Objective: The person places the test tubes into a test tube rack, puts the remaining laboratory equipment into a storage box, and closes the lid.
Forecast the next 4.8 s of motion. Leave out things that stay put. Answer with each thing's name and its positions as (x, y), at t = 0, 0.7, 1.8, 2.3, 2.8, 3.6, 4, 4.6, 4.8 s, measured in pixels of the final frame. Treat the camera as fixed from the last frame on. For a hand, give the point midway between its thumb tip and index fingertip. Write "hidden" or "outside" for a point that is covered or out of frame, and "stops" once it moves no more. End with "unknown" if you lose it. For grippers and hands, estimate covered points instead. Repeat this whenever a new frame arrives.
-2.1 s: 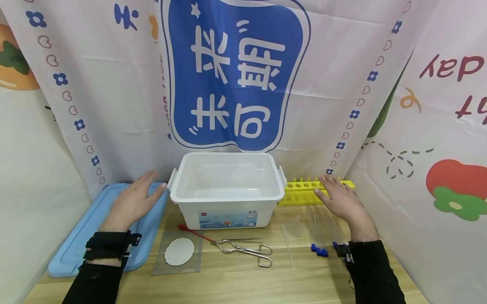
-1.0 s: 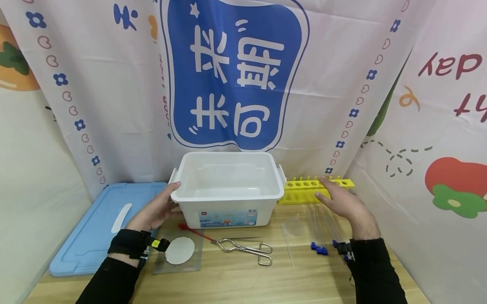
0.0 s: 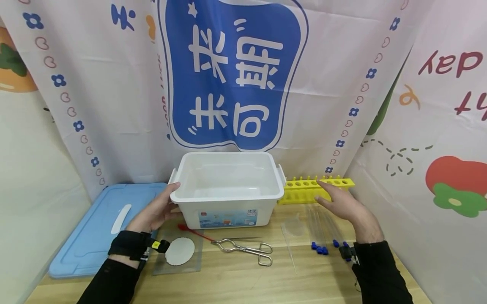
clear test tube with blue cap: hidden (339, 230) (343, 231) (347, 226) (350, 221) (351, 203) (345, 197) (340, 191) (337, 187)
right hand: (309, 190) (318, 208) (337, 229) unknown

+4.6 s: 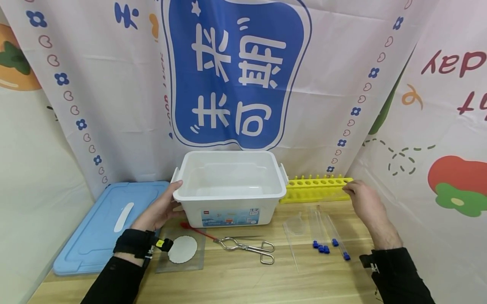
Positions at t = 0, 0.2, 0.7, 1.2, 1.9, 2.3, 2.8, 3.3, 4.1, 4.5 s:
clear test tube with blue cap: (342, 190) (339, 186) (330, 180) (322, 175) (311, 173) (307, 172) (304, 172) (302, 173) (301, 176) (302, 181)
right hand: (338, 191) (336, 186) (329, 177) (319, 172) (305, 171) (303, 169) (298, 172) (292, 175) (292, 173) (292, 168)

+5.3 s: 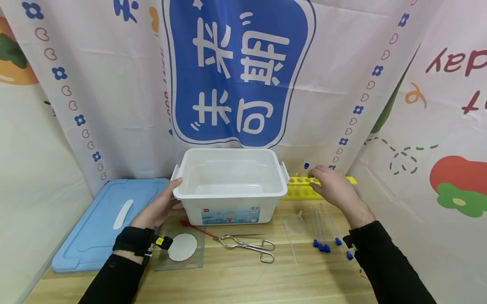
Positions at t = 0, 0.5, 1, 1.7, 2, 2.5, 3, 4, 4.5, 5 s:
clear test tube with blue cap: (313, 225) (313, 225) (313, 225) (312, 226) (309, 224) (308, 222) (309, 214) (315, 191) (319, 179) (321, 170)
right hand: (301, 182) (301, 202) (302, 219) (304, 231) (301, 230) (299, 228) (298, 219) (306, 193) (312, 178) (315, 170)

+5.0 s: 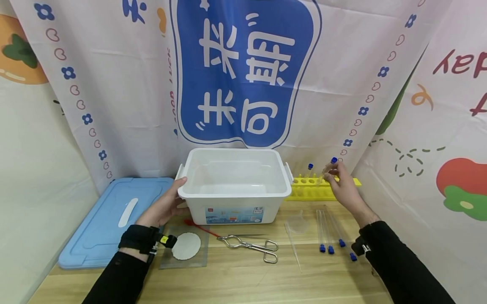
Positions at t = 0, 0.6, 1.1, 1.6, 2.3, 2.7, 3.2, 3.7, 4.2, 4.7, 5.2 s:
clear test tube with blue cap: (326, 171) (328, 170) (324, 174) (322, 177) (322, 179) stops
right hand: (319, 171) (321, 167) (317, 171) (315, 174) (315, 174) (315, 175) (315, 176) (321, 177) (322, 191) (325, 206) (334, 219)

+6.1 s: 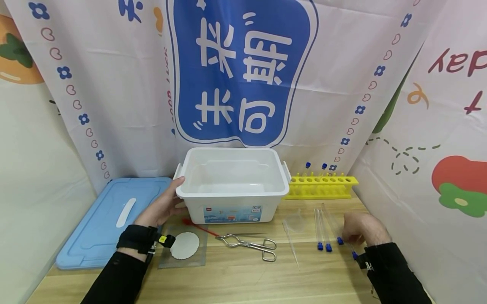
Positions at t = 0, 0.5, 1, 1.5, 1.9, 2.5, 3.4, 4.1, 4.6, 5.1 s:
clear test tube with blue cap: (346, 236) (346, 230) (343, 222) (344, 214) (346, 206) (349, 190) (353, 180) (349, 178) (345, 176) (341, 175)
right hand: (341, 236) (339, 229) (335, 223) (336, 214) (338, 207) (346, 192) (348, 183) (346, 179) (342, 178) (336, 177)

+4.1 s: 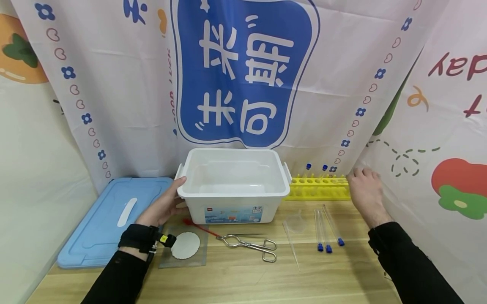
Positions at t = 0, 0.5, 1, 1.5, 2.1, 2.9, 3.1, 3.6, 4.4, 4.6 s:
clear test tube with blue cap: (349, 179) (346, 177) (341, 176) (338, 177) (336, 181) stops
right hand: (346, 181) (342, 179) (337, 178) (332, 168) (331, 169) (336, 173) (327, 182) (311, 217) (308, 224) (306, 227)

